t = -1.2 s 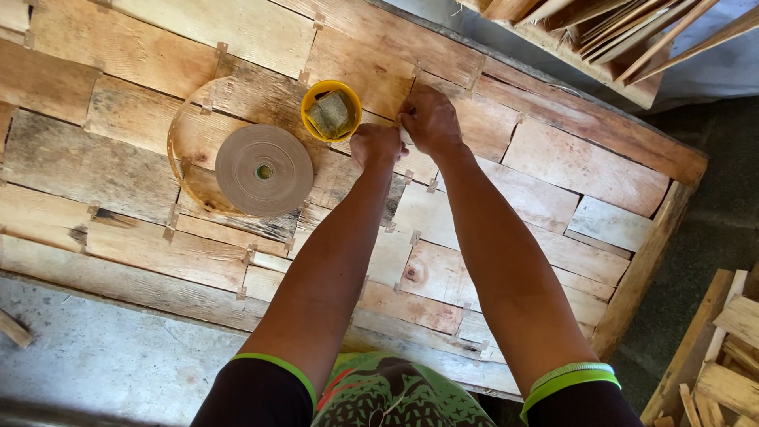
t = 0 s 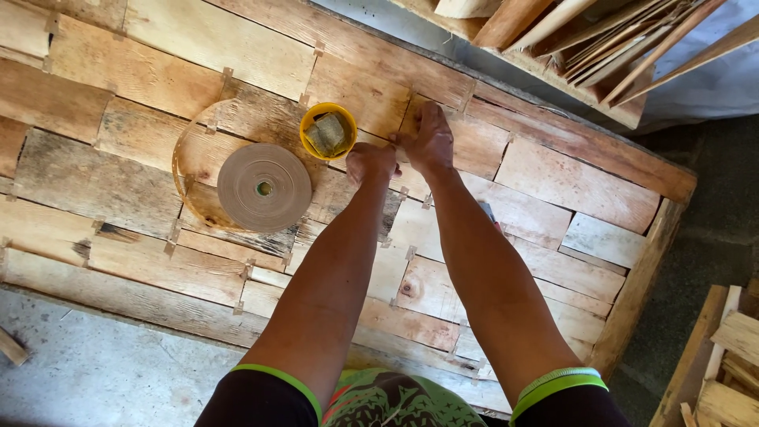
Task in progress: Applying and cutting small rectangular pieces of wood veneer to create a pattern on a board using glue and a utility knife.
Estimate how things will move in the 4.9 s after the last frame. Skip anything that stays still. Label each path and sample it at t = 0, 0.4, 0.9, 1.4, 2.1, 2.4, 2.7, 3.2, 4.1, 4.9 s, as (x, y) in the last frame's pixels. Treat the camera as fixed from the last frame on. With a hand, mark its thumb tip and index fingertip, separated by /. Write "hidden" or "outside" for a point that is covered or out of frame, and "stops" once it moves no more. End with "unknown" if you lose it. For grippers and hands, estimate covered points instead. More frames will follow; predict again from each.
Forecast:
red utility knife: (487, 213) (487, 213) (513, 269) (483, 234) (424, 165) (419, 166) (416, 167) (466, 205) (453, 223) (457, 218)
short strip of brown paper tape: hidden hidden hidden (378, 189) (381, 188) (380, 188) (380, 189) (380, 200) (281, 308) (348, 304)
left hand: (395, 135)/(390, 162) (396, 143)/(387, 169) (396, 143)/(393, 162) (389, 148)/(390, 153) (388, 149)/(387, 152) (387, 149)/(386, 153) (388, 149)/(390, 153) (386, 169)/(386, 175) (278, 306)/(285, 305) (336, 297)/(350, 287)
right hand: (395, 131)/(420, 118) (417, 157)/(424, 135) (490, 271)/(518, 255) (468, 236)/(481, 218) (429, 179)/(434, 159) (427, 183)/(432, 163) (423, 185)/(429, 168) (464, 227)/(476, 215) (366, 190)/(380, 153) (449, 239)/(472, 218)

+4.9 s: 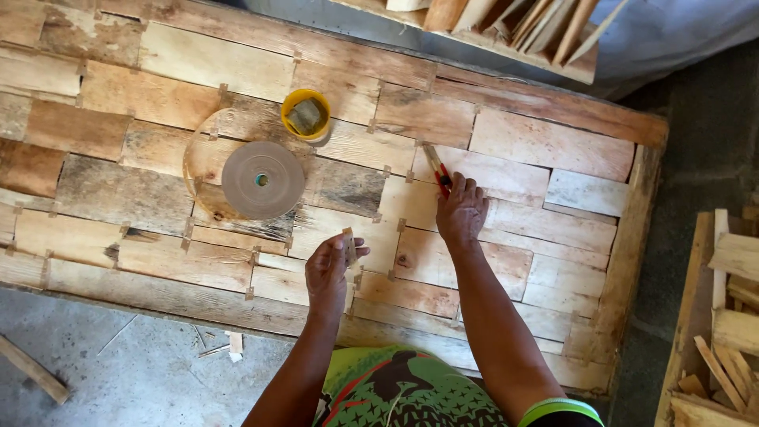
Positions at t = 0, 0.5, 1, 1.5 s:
red utility knife: (440, 172) (521, 221) (547, 238) (547, 238)
short strip of brown paper tape: (350, 249) (408, 245) (461, 229) (464, 220)
left hand: (337, 242)/(350, 235) (410, 239)/(413, 230) (459, 237)/(460, 227) (452, 218)/(463, 215)
right hand: (439, 197)/(456, 174) (514, 246)/(535, 235) (478, 225)/(476, 214) (479, 225)/(480, 222)

